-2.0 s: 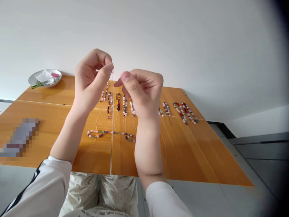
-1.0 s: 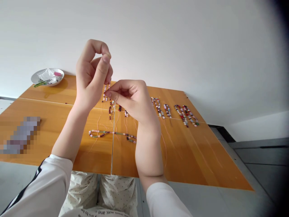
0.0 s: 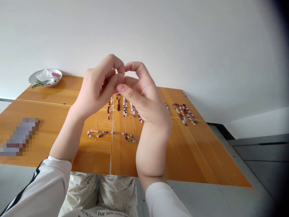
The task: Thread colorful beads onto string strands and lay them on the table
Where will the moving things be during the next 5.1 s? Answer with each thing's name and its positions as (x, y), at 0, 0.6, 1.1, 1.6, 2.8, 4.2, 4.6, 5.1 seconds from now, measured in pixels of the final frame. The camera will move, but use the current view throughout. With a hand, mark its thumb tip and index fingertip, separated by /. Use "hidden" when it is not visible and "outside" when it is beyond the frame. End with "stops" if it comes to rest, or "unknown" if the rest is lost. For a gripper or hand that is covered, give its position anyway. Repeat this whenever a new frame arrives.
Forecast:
thin pink string: (122, 76) (118, 73) (113, 79) (119, 79) (116, 78) (112, 86) (113, 82) (113, 83)
left hand: (126, 76)/(120, 82) (124, 72)/(117, 76) (121, 66)/(118, 61) (124, 68)/(110, 54) (120, 62)/(109, 59) (120, 61)/(106, 59) (119, 59)/(105, 59) unknown
right hand: (115, 85)/(119, 76) (120, 76)/(119, 74) (111, 83)/(114, 81) (122, 69)/(119, 78) (124, 79)/(116, 78) (111, 87)/(118, 89) (111, 86)/(117, 87) (120, 103)/(121, 77)

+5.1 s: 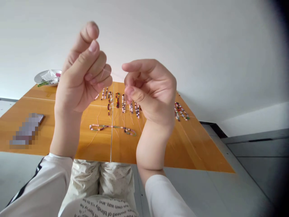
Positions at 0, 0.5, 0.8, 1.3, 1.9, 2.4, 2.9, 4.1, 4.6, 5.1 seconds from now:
thin pink string: (116, 75) hidden outside (113, 177) (119, 134) (117, 117) (114, 119) (103, 116) (112, 118) (114, 121)

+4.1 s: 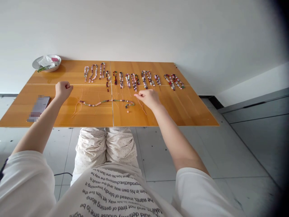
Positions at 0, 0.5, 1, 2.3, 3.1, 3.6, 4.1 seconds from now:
thin pink string: (104, 92) (112, 94) (114, 97) (109, 33) (110, 31) (110, 38) (110, 41)
left hand: (72, 87)/(68, 90) (89, 89)/(87, 84) (110, 96)/(109, 98) outside/(88, 41) (97, 1)/(87, 41) outside/(82, 41) (74, 3)/(78, 41)
right hand: (134, 95)/(143, 100) (133, 94)/(136, 96) (120, 97)/(119, 98) (115, 16)/(116, 41) (118, 8)/(128, 42) (117, 21)/(128, 45) (118, 19)/(128, 47)

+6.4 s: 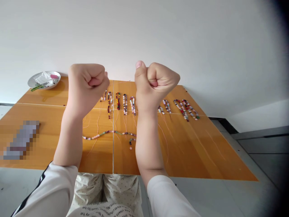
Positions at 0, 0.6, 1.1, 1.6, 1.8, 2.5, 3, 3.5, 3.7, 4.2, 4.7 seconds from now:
thin pink string: (121, 81) (107, 85) (101, 84) (108, 77) (110, 71) (120, 73) (125, 72) (127, 72) (128, 72) (128, 72) (125, 78)
left hand: (108, 82)/(82, 86) (99, 43)/(73, 75) (99, 42)/(74, 75) (82, 9)/(72, 72) (89, 21)/(72, 72) (124, 88)/(115, 76) (125, 70)/(118, 81) (126, 62)/(123, 77) (122, 63)/(122, 75) (126, 61)/(120, 74) (123, 73)/(96, 92)
right hand: (142, 57)/(150, 87) (118, 82)/(116, 93) (94, 87)/(99, 89) (117, 73)/(119, 79) (125, 65)/(127, 69) (132, 58)/(133, 69) (133, 51)/(136, 70) (139, 52)/(137, 71) (139, 53)/(137, 71) (151, 46)/(137, 68) (129, 60)/(137, 88)

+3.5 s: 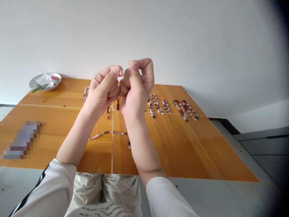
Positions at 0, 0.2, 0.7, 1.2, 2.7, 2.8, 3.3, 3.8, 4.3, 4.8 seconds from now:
thin pink string: (123, 74) (124, 74) (124, 74) (121, 79) (125, 83) (132, 84) (137, 80) (130, 82) (123, 79) (122, 76)
left hand: (122, 64)/(119, 78) (118, 65)/(118, 76) (121, 63)/(117, 76) (119, 74)/(94, 92) (114, 78)/(112, 79) (135, 92)/(127, 81) (137, 83)/(134, 86) (127, 69)/(124, 80) (121, 67)/(121, 81) (123, 67)/(121, 75)
right hand: (134, 54)/(133, 73) (133, 56)/(133, 73) (143, 49)/(133, 69) (124, 62)/(133, 88) (150, 47)/(141, 88) (151, 47)/(141, 88) (153, 46)/(146, 85) (140, 58)/(136, 83) (115, 88)/(124, 83) (115, 76)/(125, 84)

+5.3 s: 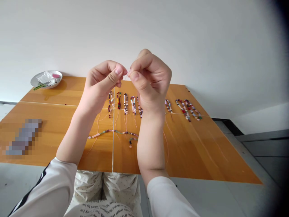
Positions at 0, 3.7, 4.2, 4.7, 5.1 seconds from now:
thin pink string: (127, 74) (120, 83) (119, 83) (123, 75) (116, 70)
left hand: (129, 65)/(122, 78) (120, 63)/(117, 76) (120, 64)/(120, 74) (123, 65)/(123, 69) (117, 61)/(117, 64)

